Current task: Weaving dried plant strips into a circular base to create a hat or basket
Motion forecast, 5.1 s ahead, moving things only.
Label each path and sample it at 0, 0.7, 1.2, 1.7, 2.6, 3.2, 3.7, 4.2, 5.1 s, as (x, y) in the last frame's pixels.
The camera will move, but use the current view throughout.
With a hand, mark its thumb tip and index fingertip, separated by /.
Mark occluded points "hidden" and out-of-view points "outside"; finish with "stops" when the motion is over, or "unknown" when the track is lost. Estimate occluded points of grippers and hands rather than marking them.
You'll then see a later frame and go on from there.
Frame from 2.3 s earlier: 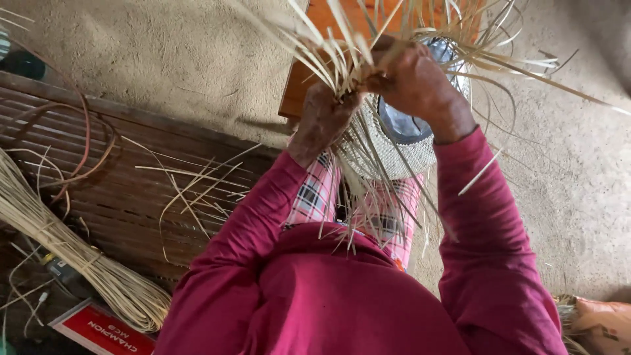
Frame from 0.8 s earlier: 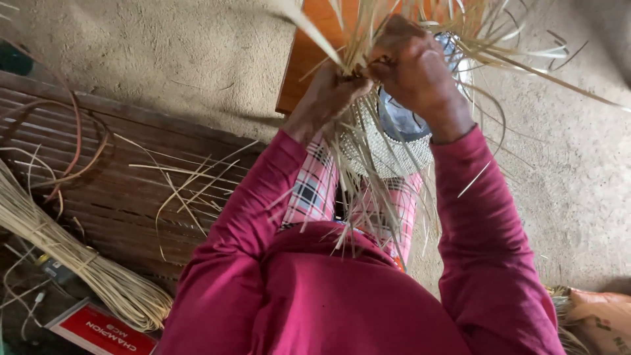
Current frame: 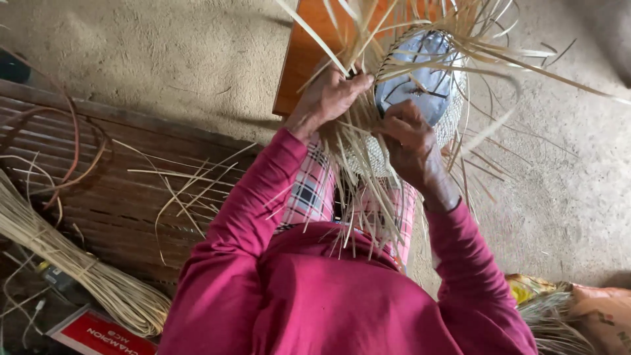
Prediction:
partly woven straw hat on a form: (404, 99) (412, 99) (411, 99) (416, 99) (412, 101) (412, 108) (413, 113) stops
left hand: (352, 74)/(370, 74) (359, 68)/(362, 65) (330, 86)/(328, 71) (304, 91)/(316, 93) (281, 147)/(287, 134) (297, 191)/(286, 169) (286, 151)/(303, 158) (365, 109)/(361, 105) (383, 84)/(381, 82)
right hand: (376, 122)/(376, 129) (386, 134)/(361, 125) (355, 171)/(352, 182) (356, 180)/(354, 184) (430, 141)/(433, 145) (444, 96)/(441, 119) (451, 108)/(441, 126) (455, 110)/(444, 126) (404, 90)/(402, 102)

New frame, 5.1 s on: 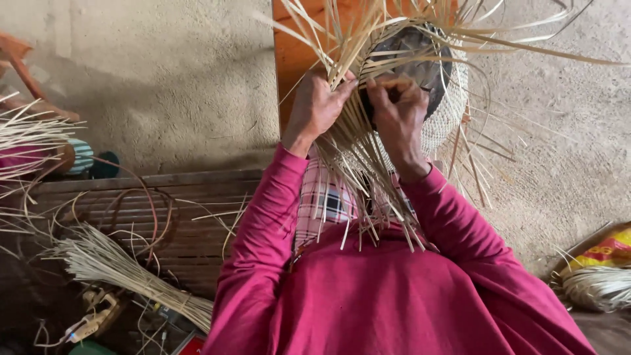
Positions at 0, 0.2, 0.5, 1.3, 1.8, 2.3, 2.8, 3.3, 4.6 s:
partly woven straw hat on a form: (399, 99) (400, 99) (393, 104) (394, 105) (396, 102) (384, 101) (371, 104) (382, 96) (380, 96)
left hand: (355, 82)/(355, 80) (366, 89)/(355, 83) (356, 81)/(353, 73) (354, 80)/(338, 52) (355, 89)/(349, 71) (307, 127)/(299, 108) (316, 141)/(317, 150) (313, 141)/(321, 141) (315, 128)/(317, 129)
right hand: (374, 82)/(377, 93) (379, 64)/(378, 68) (389, 42)/(391, 27) (367, 73)/(363, 77) (301, 168)/(296, 166) (308, 173)/(299, 172) (359, 118)/(340, 113) (314, 134)/(313, 135) (313, 124)/(318, 126)

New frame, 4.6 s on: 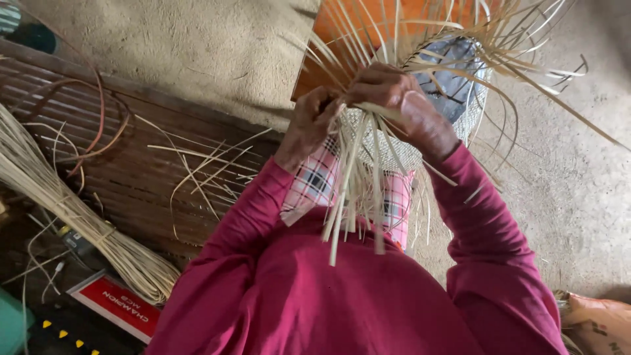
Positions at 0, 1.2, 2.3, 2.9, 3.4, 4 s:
left hand: (340, 106)/(341, 108) (343, 106)/(350, 88) (355, 93)/(358, 95) (365, 89)/(362, 96) (362, 106)/(359, 78) (363, 90)/(368, 90)
right hand: (348, 101)/(352, 105) (356, 83)/(362, 92) (362, 90)/(369, 98) (374, 77)/(375, 86) (376, 76)/(369, 83) (372, 70)/(375, 78)

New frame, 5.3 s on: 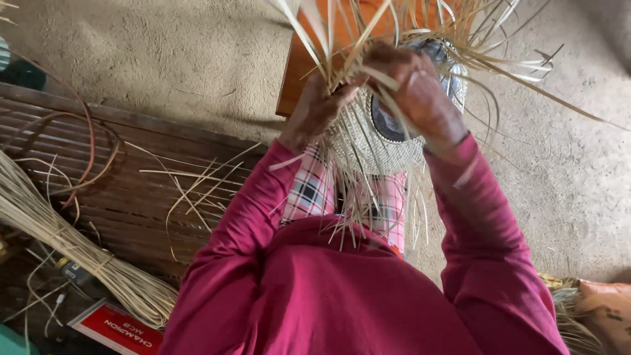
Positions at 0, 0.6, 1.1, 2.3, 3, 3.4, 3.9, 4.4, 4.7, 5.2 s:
partly woven straw hat on a form: (396, 108) (396, 110) (397, 109) (404, 113) (413, 107) (415, 102) (408, 100) (401, 101) (403, 103) (378, 115)
left hand: (354, 86)/(361, 70) (355, 83)/(355, 79) (361, 86)/(367, 69) (369, 86)/(373, 82) (356, 78)/(372, 80) (364, 79)/(333, 101) (334, 67)/(313, 55) (315, 73)/(315, 90) (319, 127)/(307, 131) (289, 121)/(290, 116)
right hand: (362, 65)/(353, 71) (362, 72)/(362, 69) (372, 55)/(369, 60) (378, 60)/(376, 65) (394, 122)/(387, 116) (379, 140)/(364, 141) (359, 163)/(351, 164) (344, 174)/(341, 175) (345, 178)/(341, 177) (397, 163)/(363, 152)

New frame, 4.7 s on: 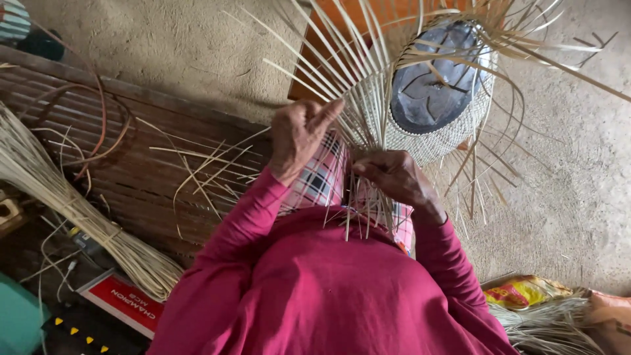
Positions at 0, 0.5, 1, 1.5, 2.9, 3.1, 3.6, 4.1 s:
partly woven straw hat on a form: (426, 94) (398, 105) stops
tied bundle of dried plant strips: (74, 207) (74, 207) (61, 224) (62, 228) (126, 163) (115, 167) (120, 151) (105, 154)
left hand: (335, 115)/(322, 118) (304, 107)/(305, 102) (132, 220)/(79, 235) (90, 222)/(87, 217) (136, 125)/(73, 104) (131, 128)/(64, 107) (156, 132)/(60, 114) (151, 135)/(74, 115)
right hand: (358, 169)/(353, 168) (413, 158)/(378, 144) (473, 118)/(459, 123) (308, 245)/(291, 234) (271, 201)/(273, 193) (268, 198)/(270, 194) (257, 190)/(258, 188) (260, 209)/(259, 220)

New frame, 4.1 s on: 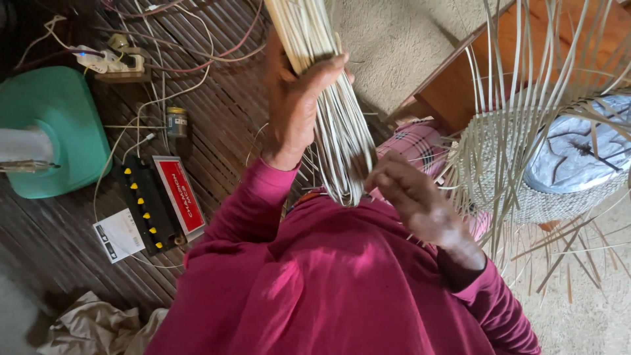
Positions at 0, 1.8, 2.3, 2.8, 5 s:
tied bundle of dried plant strips: (315, 64) (226, 80) stops
single dried plant strip: hidden hidden (444, 66) (533, 194) hidden
left hand: (335, 67)/(295, 14) (494, 173)/(491, 174) outside/(249, 6) (472, 176)/(493, 162) (440, 107)/(446, 98)
right hand: (377, 185)/(369, 194) (617, 181)/(621, 202) unknown

